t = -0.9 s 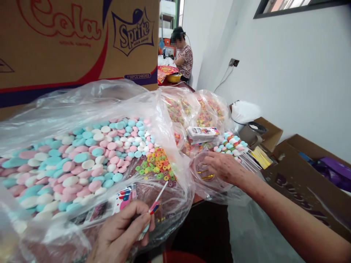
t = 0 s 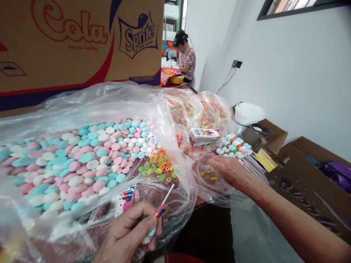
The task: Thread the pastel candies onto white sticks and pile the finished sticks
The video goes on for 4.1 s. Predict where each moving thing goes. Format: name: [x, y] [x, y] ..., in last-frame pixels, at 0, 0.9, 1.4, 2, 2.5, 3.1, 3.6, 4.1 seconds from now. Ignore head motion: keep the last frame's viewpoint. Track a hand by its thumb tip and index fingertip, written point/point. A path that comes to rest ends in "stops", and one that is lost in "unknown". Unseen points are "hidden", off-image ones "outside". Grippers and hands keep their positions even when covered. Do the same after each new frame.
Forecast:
wrapped pastel candy stick: [152, 228] hidden hidden [143, 241] [137, 236] [136, 234] [131, 260] outside
gold twist tie: hidden hidden [209, 160] [159, 206] [149, 207] [146, 205] hidden hidden
right hand: [216, 167]/[210, 169] [214, 165]/[209, 167] [211, 165]/[204, 166] [165, 207]/[159, 220] [158, 206]/[152, 216] [156, 221]/[151, 214] [157, 236]/[153, 234] [162, 225]/[155, 221]

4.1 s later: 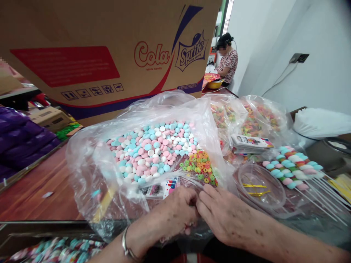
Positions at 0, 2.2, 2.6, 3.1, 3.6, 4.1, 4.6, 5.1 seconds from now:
clear printed candy wrapper: hidden [161, 191] [166, 190] [178, 192] [190, 194] [195, 192] [193, 193] [190, 194]
pastel candy stick with blue tip: hidden hidden hidden hidden hidden hidden [318, 159] [325, 153]
right hand: [206, 212]/[198, 207] [183, 219]/[177, 229] [183, 223]/[178, 231] [187, 193]/[184, 190] [200, 188]/[204, 199] [204, 184]/[214, 201] [332, 175]/[325, 172] outside/[348, 182]

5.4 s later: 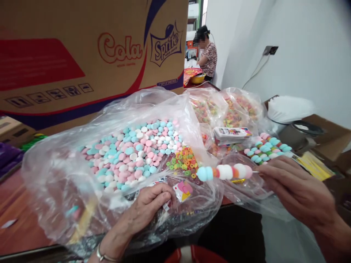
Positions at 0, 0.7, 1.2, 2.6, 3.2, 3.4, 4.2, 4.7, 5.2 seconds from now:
clear printed candy wrapper: [174, 195] [176, 202] [177, 206] [183, 219] [174, 222] [175, 224] [166, 227] [159, 236] [159, 242]
pastel candy stick with blue tip: [226, 172] [209, 188] [199, 195] [182, 221] [174, 222] [175, 224] [166, 227] [159, 235] [159, 242]
left hand: [171, 192]/[175, 204] [174, 197]/[175, 210] [179, 206]/[180, 217] [199, 229]/[193, 224] [184, 185]/[187, 197] [180, 184]/[184, 198] [179, 199]/[178, 203] [179, 205]/[183, 220] [187, 210]/[180, 223]
right hand: [265, 180]/[255, 173] [243, 182]/[235, 182] [230, 184]/[224, 186] [200, 204]/[210, 209] [189, 185]/[177, 173] [182, 198]/[174, 175] [177, 204]/[173, 192] [180, 195]/[179, 203] [189, 212]/[177, 201]

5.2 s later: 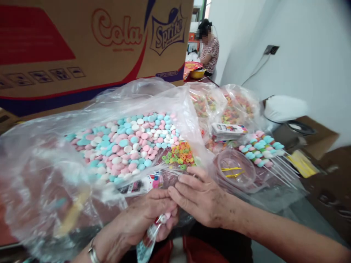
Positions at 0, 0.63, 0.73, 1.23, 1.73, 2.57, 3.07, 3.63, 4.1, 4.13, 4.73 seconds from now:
clear printed candy wrapper: [152, 234] [182, 185] [182, 184] [176, 203] [182, 210] [168, 214] [169, 205] [164, 221] [157, 230] [157, 231] [154, 166]
pastel candy stick with blue tip: [152, 234] [179, 191] [176, 195] [175, 204] [182, 210] [168, 214] [169, 205] [164, 221] [157, 229] [157, 230] [154, 166]
gold twist tie: hidden hidden hidden [227, 167] [199, 191] [182, 188] [180, 183] hidden hidden hidden [155, 193]
left hand: [181, 203]/[174, 216] [184, 193]/[185, 196] [183, 188]/[181, 197] [185, 189]/[182, 200] [194, 187]/[189, 196] [180, 187]/[179, 191] [178, 182]/[175, 189] [185, 192]/[183, 190] unknown
right hand: [184, 205]/[172, 194] [213, 169]/[210, 171] [227, 161]/[226, 168] [233, 165]/[233, 168] [218, 169]/[219, 176] [182, 186]/[184, 189] [183, 186]/[184, 194] [185, 201]/[180, 197] [185, 209]/[185, 207] [185, 202]/[184, 201] [171, 180]/[166, 189]

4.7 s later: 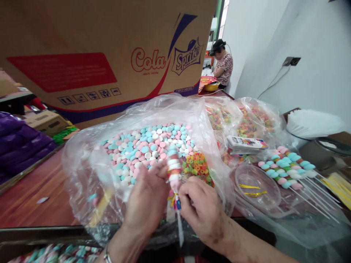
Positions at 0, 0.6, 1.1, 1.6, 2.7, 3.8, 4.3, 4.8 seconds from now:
clear printed candy wrapper: [174, 172] [177, 180] [88, 191] hidden hidden hidden hidden hidden
pastel candy stick with blue tip: [174, 172] [177, 180] [88, 191] hidden hidden hidden hidden hidden
clear printed candy wrapper: hidden hidden [156, 193] [156, 193] [179, 188] [200, 189] [196, 189] [194, 189]
left hand: [149, 166]/[174, 172] [161, 194]/[179, 231] [116, 196]/[110, 196] unknown
right hand: [189, 187]/[184, 195] [185, 187]/[181, 192] [169, 229]/[167, 245] [184, 217]/[183, 231] [190, 188]/[187, 191] [211, 182]/[214, 195] [307, 181]/[304, 184] [348, 192]/[337, 188]

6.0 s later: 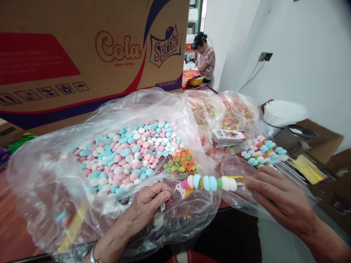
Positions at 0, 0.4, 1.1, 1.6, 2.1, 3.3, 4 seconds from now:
clear printed candy wrapper: [174, 193] [176, 198] [176, 211] [176, 219] [175, 210] [182, 219] [174, 221]
pastel candy stick with pink tip: [213, 183] [210, 190] [195, 201] [193, 206] [186, 205] [180, 221] [174, 221]
left hand: [171, 192]/[170, 204] [172, 196]/[169, 207] [184, 223]/[181, 223] [189, 236]/[182, 231] [188, 225]/[185, 212] [198, 228]/[191, 217] [183, 186]/[184, 199]
right hand: [251, 191]/[241, 185] [249, 190]/[239, 189] [228, 189]/[228, 198] [225, 186]/[237, 196] [220, 195]/[226, 205] [197, 208]/[204, 215] [188, 200]/[183, 175]

